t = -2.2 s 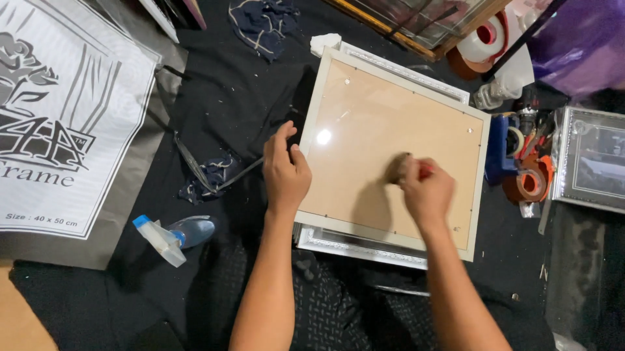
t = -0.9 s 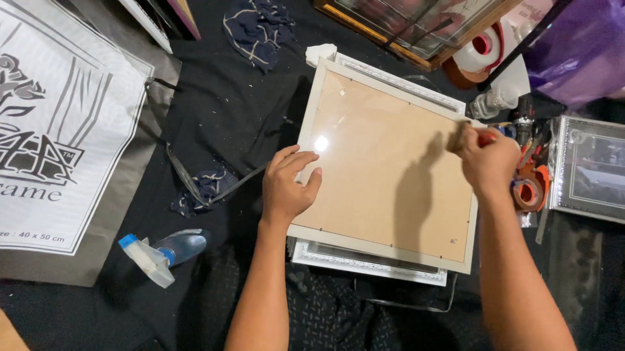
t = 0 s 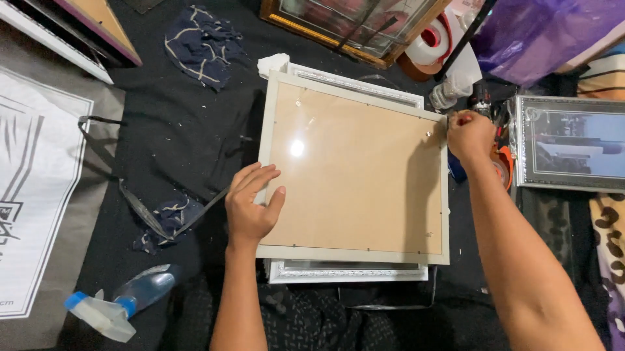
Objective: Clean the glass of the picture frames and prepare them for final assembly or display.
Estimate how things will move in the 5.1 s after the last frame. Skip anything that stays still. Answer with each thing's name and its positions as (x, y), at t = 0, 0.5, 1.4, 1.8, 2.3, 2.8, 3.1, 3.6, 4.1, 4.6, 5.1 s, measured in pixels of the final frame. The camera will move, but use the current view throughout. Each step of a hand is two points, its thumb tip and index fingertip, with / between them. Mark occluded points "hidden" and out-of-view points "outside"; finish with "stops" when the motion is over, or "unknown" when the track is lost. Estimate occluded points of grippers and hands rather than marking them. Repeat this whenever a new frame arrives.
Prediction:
paintbrush with red-tipped handle: (457, 121) (276, 72) (287, 234) (311, 46) (318, 166) (345, 204) (357, 167) (378, 219) (401, 85) (406, 208) (434, 184)
left hand: (284, 187)/(279, 174) (267, 187)/(264, 172) (233, 170)/(233, 160) (240, 172)/(242, 160) (259, 174)/(256, 165) (263, 174)/(256, 165) (275, 182)/(261, 169) (267, 178)/(256, 165) (262, 176)/(251, 165) (265, 178)/(255, 167) (256, 179)/(248, 165)
right hand: (449, 116)/(452, 116) (283, 63)/(276, 76) (293, 226)/(284, 224) (313, 48)/(311, 55) (324, 158)/(317, 160) (353, 195)/(346, 198) (364, 161)/(359, 160) (387, 213)/(378, 212) (403, 88)/(401, 83) (412, 206)/(406, 204) (448, 184)/(435, 183)

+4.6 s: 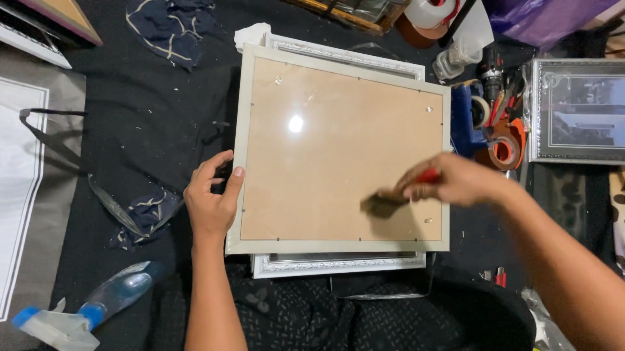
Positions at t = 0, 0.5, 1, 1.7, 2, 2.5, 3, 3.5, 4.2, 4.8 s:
paintbrush with red-tipped handle: (398, 196) (430, 169) (467, 105) (461, 185) (481, 75) (288, 73) (447, 227) (339, 188) (244, 133) (325, 85)
left hand: (241, 168)/(231, 156) (232, 169)/(224, 154) (233, 169)/(226, 154) (236, 170)/(228, 155) (235, 169)/(228, 154) (217, 158)/(213, 150) (198, 160)/(194, 147) (171, 171)/(167, 153) (187, 165)/(185, 149) (218, 163)/(219, 149)
right hand: (405, 193)/(399, 190) (445, 168)/(432, 166) (482, 109)/(474, 106) (476, 179)/(466, 181) (483, 77)/(483, 78) (292, 68)/(294, 71) (441, 223)/(446, 223) (339, 206)/(333, 197) (253, 134)/(249, 128) (324, 88)/(323, 85)

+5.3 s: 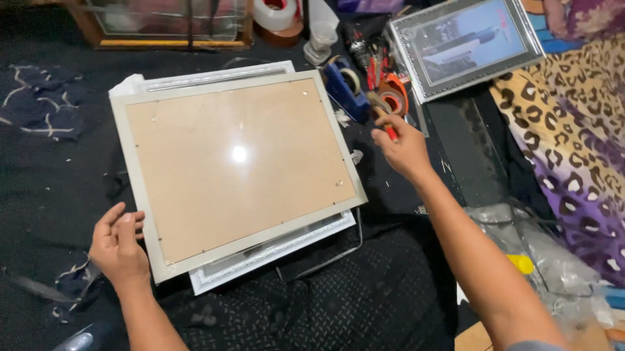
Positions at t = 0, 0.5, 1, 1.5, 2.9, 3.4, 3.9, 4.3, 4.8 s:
paintbrush with red-tipped handle: (383, 117) (402, 171) (401, 177) stops
small crumpled white tissue: (356, 156) (356, 156) (351, 157) (342, 195) (204, 252) (292, 213) (193, 241) (312, 205) (234, 222)
cream picture frame with tan backing: (239, 168) (255, 156) (255, 156) (255, 156) (252, 156) (249, 152) (234, 160) (241, 157) (243, 163)
left hand: (124, 216)/(119, 206) (141, 259)/(127, 249) (156, 287)/(130, 239) (197, 279)/(138, 232) (142, 226)/(142, 220) (129, 243)/(128, 234) (156, 224)/(72, 217) (120, 222)/(96, 206) (126, 223)/(106, 216)
right hand: (371, 133)/(371, 128) (405, 187)/(390, 170) (360, 161)/(354, 158) (354, 197)/(350, 185) (214, 294)/(214, 250) (272, 246)/(295, 214) (196, 290)/(197, 243) (283, 238)/(307, 208) (227, 264)/(230, 223)

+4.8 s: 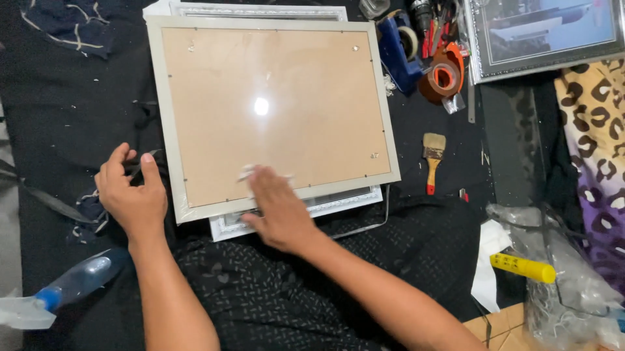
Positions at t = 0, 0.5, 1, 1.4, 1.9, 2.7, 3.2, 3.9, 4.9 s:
small crumpled white tissue: (256, 175) (332, 162) (241, 191) (327, 168) (187, 167) (361, 141) (242, 147) (178, 164) (266, 109)
left hand: (145, 157)/(125, 145) (144, 156)/(129, 147) (152, 154)/(136, 147) (154, 154)/(143, 150) (143, 156)/(140, 149) (130, 153)/(137, 146) (130, 155)/(141, 147) (134, 156)/(144, 144) (145, 159)/(146, 141)
right hand: (243, 216)/(251, 175) (335, 173)/(337, 164) (221, 231)/(232, 196) (304, 198)/(319, 172) (161, 221)/(174, 178) (375, 139)/(372, 132) (258, 174)/(256, 154) (167, 209)/(168, 176) (255, 132)/(262, 108)

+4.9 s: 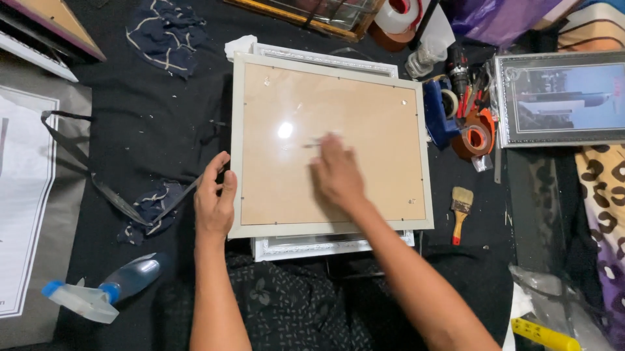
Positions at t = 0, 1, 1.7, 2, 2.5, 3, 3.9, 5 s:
small crumpled white tissue: (326, 142) (421, 129) (382, 100) (359, 101) (366, 85) (317, 69) (371, 204) (413, 214)
cream picture frame with tan backing: (331, 147) (332, 147) (332, 149) (335, 149) (332, 150) (322, 137) (337, 158) (341, 151)
left hand: (230, 171)/(224, 154) (224, 172)/(224, 153) (218, 173)/(223, 155) (215, 172)/(222, 154) (214, 174)/(220, 157) (209, 169)/(219, 152) (251, 188)/(233, 171) (431, 252)/(415, 224)
right hand: (314, 160)/(321, 140) (398, 134)/(417, 128) (363, 117)/(375, 104) (328, 113)/(354, 102) (350, 104)/(365, 83) (291, 85)/(317, 73) (350, 240)/(355, 209) (412, 174)/(404, 165)

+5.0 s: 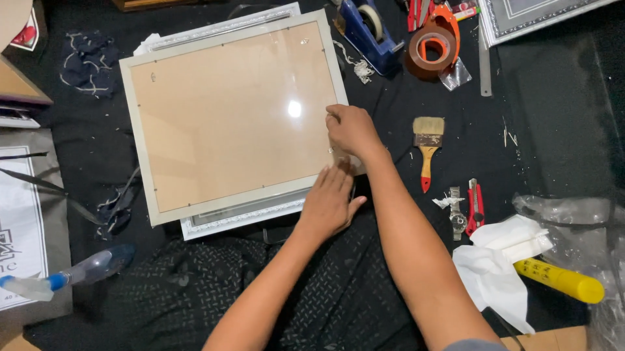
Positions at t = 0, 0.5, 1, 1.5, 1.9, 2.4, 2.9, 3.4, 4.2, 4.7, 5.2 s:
small crumpled white tissue: (341, 161) (255, 177) (239, 190) (333, 162) (249, 164) (308, 136) (163, 149) (328, 111) (236, 75) (301, 22) (155, 68)
cream picture frame with tan backing: (239, 115) (248, 115) (254, 113) (248, 113) (248, 117) (246, 113) (247, 119) (245, 110) (248, 105) (251, 111) (249, 120)
left hand: (364, 198)/(350, 170) (299, 192)/(262, 180) (274, 210)/(243, 193) (354, 192)/(331, 171) (280, 186)/(251, 166) (331, 163)/(302, 144) (198, 157)/(174, 151) (346, 144)/(328, 112) (274, 93)/(239, 84) (320, 41)/(301, 29) (177, 73)/(157, 69)
right hand: (329, 117)/(328, 109) (327, 123)/(329, 112) (326, 117)/(331, 112) (325, 102)/(332, 106) (319, 102)/(322, 117) (337, 87)/(333, 97) (326, 87)/(325, 97) (342, 77)/(335, 81) (338, 77)/(325, 86) (350, 84)/(333, 90) (334, 94)/(327, 105)

